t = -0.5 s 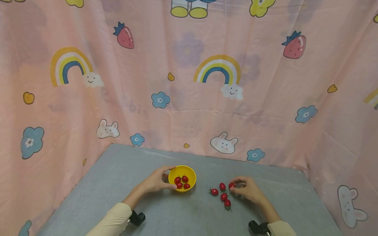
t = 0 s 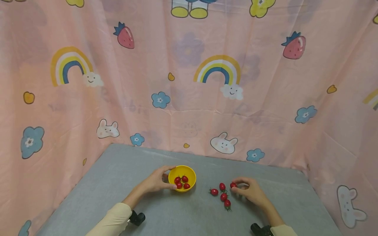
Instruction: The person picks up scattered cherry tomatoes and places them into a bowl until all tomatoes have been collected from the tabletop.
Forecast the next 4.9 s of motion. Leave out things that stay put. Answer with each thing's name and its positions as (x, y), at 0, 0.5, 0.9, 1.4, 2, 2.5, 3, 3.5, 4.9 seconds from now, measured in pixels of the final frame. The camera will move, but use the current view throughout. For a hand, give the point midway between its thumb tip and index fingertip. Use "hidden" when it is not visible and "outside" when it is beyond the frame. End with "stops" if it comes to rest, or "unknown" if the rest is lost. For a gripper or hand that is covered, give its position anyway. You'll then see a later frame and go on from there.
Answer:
red cherry tomato: (233, 186) (228, 182) (220, 179) (210, 178) (200, 176) (192, 176) (187, 182) stops
right hand: (236, 184) (231, 181) (223, 179) (214, 178) (204, 175) (197, 175) (198, 175) (210, 176) (233, 199)

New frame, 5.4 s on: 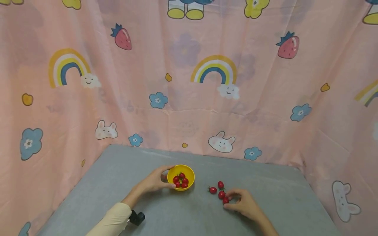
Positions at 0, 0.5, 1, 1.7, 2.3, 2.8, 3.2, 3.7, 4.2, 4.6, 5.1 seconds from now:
red cherry tomato: (226, 201) (227, 199) (227, 194) (214, 184) (204, 180) (196, 176) (192, 175) (186, 181) stops
right hand: (229, 199) (229, 199) (229, 193) (218, 183) (209, 179) (201, 176) (197, 174) (197, 174) (212, 177) (226, 182) (227, 188)

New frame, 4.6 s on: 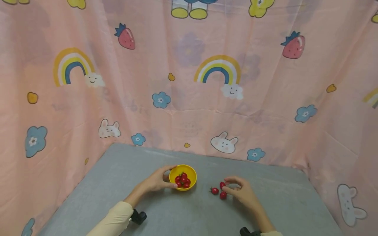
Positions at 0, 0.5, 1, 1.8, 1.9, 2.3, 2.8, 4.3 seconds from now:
right hand: (228, 183) (229, 189) (226, 193) (231, 191) (232, 189) (232, 185) (227, 186) (223, 178)

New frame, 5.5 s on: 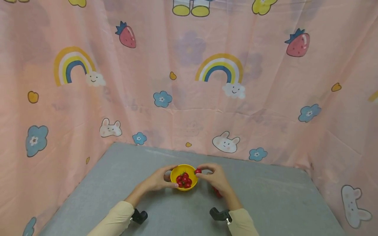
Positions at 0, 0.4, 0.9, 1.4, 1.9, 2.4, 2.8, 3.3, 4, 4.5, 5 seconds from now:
red cherry tomato: (198, 171) (194, 174) (193, 180) stops
red cherry tomato: (219, 194) (219, 194) (219, 194) (219, 194) (220, 194) (220, 193) (220, 192) (219, 187) (211, 181) (199, 175) (190, 172)
right hand: (202, 170) (198, 172) (207, 173) (224, 181) (224, 191) (223, 194) (223, 193) (222, 187) (214, 180) (203, 175) (195, 171)

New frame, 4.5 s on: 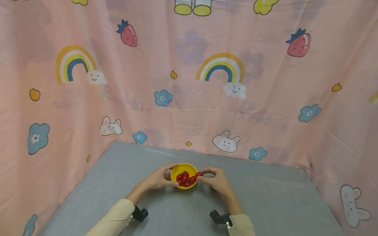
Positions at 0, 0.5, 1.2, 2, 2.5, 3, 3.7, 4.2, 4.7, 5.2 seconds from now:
red cherry tomato: (199, 174) (191, 171) (189, 174) stops
red cherry tomato: (216, 187) (216, 187) (216, 187) (216, 187) (217, 187) (218, 186) (218, 182) (210, 175) (202, 169) (194, 166)
right hand: (203, 174) (195, 170) (208, 171) (221, 182) (218, 186) (219, 186) (220, 181) (213, 175) (205, 168) (198, 165)

